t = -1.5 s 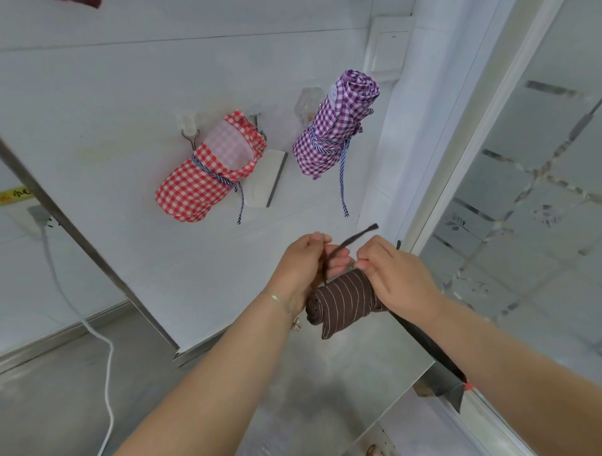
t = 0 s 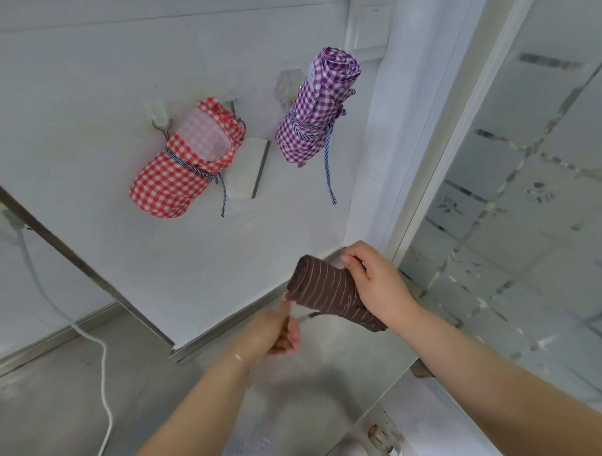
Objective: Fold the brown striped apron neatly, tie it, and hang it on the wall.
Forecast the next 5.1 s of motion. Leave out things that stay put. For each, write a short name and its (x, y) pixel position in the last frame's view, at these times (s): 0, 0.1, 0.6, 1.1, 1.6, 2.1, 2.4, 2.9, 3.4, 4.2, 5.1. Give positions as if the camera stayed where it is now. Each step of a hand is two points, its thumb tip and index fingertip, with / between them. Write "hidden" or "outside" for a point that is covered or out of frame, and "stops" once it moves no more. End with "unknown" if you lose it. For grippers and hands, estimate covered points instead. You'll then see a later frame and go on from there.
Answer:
rolled brown striped apron: (337, 293) (335, 289) (318, 313) (310, 318) (306, 319) (303, 311) (307, 293) (319, 317) (301, 308) (290, 294) (309, 286)
left hand: (287, 293)/(303, 333) (309, 305)/(342, 346) (310, 282)/(322, 282) (317, 277)/(327, 285) (317, 279)/(332, 283) (322, 276)/(316, 281) (306, 268)/(312, 275) (304, 286)/(316, 276) (295, 277)/(309, 271) (289, 253)/(299, 252) (296, 252)/(308, 255)
right hand: (343, 255)/(341, 266) (347, 253)/(343, 264) (325, 267)/(324, 275) (312, 269)/(310, 271) (309, 266)/(314, 258) (296, 261)/(306, 261) (307, 263)/(315, 271) (316, 284)/(297, 275) (326, 243)/(311, 263) (305, 264)/(303, 264) (320, 258)/(301, 241)

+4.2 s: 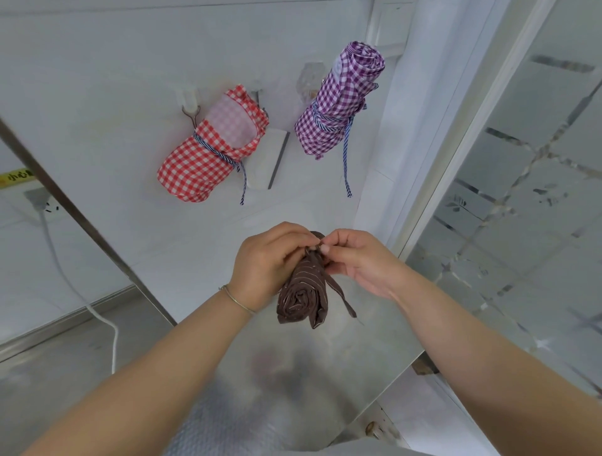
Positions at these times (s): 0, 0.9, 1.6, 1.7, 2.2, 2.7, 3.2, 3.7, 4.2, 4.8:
rolled brown striped apron: (306, 280) (324, 273) (335, 274) (354, 272) (331, 269) (340, 311) (338, 285) (331, 294) (331, 274) (384, 198)
left hand: (307, 240)/(315, 239) (312, 240)/(325, 242) (328, 246)/(339, 235) (325, 240)/(344, 231) (319, 224)/(326, 214) (348, 272)/(339, 287) (327, 277)/(336, 269) (340, 249)/(344, 248) (320, 233)/(326, 238) (325, 181)/(336, 165)
right hand: (320, 253)/(319, 252) (335, 247)/(318, 230) (333, 221)/(356, 237) (341, 215)/(370, 233) (350, 230)/(365, 252) (324, 241)/(331, 247) (351, 252)/(343, 246) (344, 255)/(334, 252) (359, 260)/(357, 260) (412, 183)/(362, 180)

